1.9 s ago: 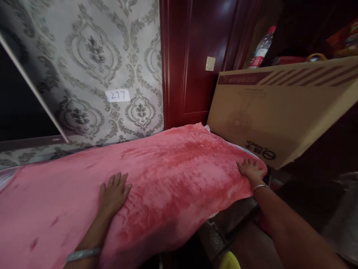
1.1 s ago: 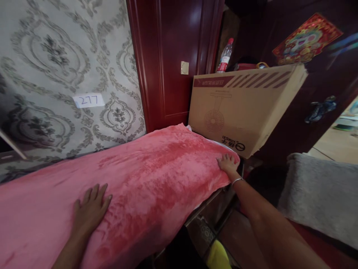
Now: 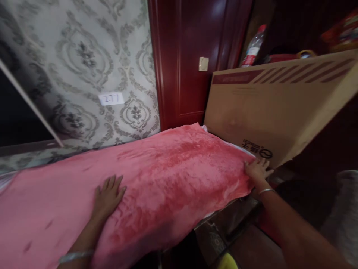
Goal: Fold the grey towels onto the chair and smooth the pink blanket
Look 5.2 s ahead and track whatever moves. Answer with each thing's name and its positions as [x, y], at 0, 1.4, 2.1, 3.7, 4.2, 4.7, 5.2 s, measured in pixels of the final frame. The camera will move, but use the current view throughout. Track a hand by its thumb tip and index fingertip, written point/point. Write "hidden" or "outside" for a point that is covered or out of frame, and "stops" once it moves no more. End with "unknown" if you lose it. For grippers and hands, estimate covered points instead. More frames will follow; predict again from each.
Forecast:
pink fleece blanket: [137, 187] [156, 189] [160, 183] [153, 192] [161, 191] [150, 188] [143, 194]
left hand: [121, 187]/[120, 178] outside [136, 191]/[137, 178] outside outside outside outside
right hand: [247, 160]/[256, 158] [172, 184]/[170, 174] [172, 183]/[170, 174] unknown

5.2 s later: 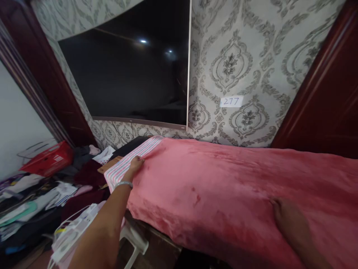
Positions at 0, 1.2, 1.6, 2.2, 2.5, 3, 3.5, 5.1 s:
pink fleece blanket: [246, 198] [261, 205] [270, 206] [273, 217] [278, 220] [280, 190] [250, 185] [230, 187]
left hand: [143, 160]/[142, 160] [144, 168]/[144, 165] [130, 160]/[129, 160] [123, 160]/[120, 159] [109, 153]/[109, 150] [100, 102]/[97, 98] [136, 104]/[131, 105] [145, 173]/[142, 171]
right hand: [271, 200]/[269, 203] [283, 199]/[273, 194] [290, 211]/[277, 207] [310, 210]/[296, 205] outside/[345, 206] unknown

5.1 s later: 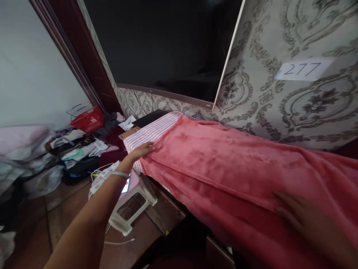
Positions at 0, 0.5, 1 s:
pink fleece blanket: [252, 183] [287, 201] [302, 215]
left hand: [158, 148]/[155, 145] [152, 148]/[149, 149] [153, 150]/[151, 148]

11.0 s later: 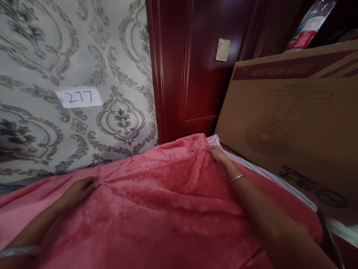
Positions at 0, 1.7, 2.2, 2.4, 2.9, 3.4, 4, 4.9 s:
pink fleece blanket: [151, 209] [154, 206] [151, 209] [150, 212] [167, 206] [188, 202] [191, 198] [158, 225]
left hand: [100, 182]/[96, 186] [100, 181]/[100, 184] [101, 182]/[102, 186] [103, 187]/[103, 187] [164, 159]/[161, 163] [203, 144]/[198, 149] [197, 146]/[196, 145] [156, 158]/[154, 159]
right hand: [203, 147]/[205, 150] [213, 157]/[210, 149] [241, 178]/[242, 180] [252, 187]/[256, 192] [260, 199]/[260, 197] [273, 202]/[268, 196] [271, 196]/[267, 193] [275, 198]/[270, 195]

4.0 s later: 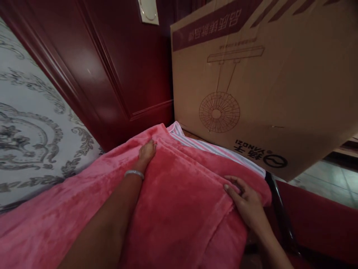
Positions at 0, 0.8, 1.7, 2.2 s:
pink fleece blanket: [148, 217] outside [120, 251] [144, 218]
left hand: [155, 144]/[154, 144] [94, 180]/[95, 180] [128, 159]/[129, 157] [150, 143]/[150, 141]

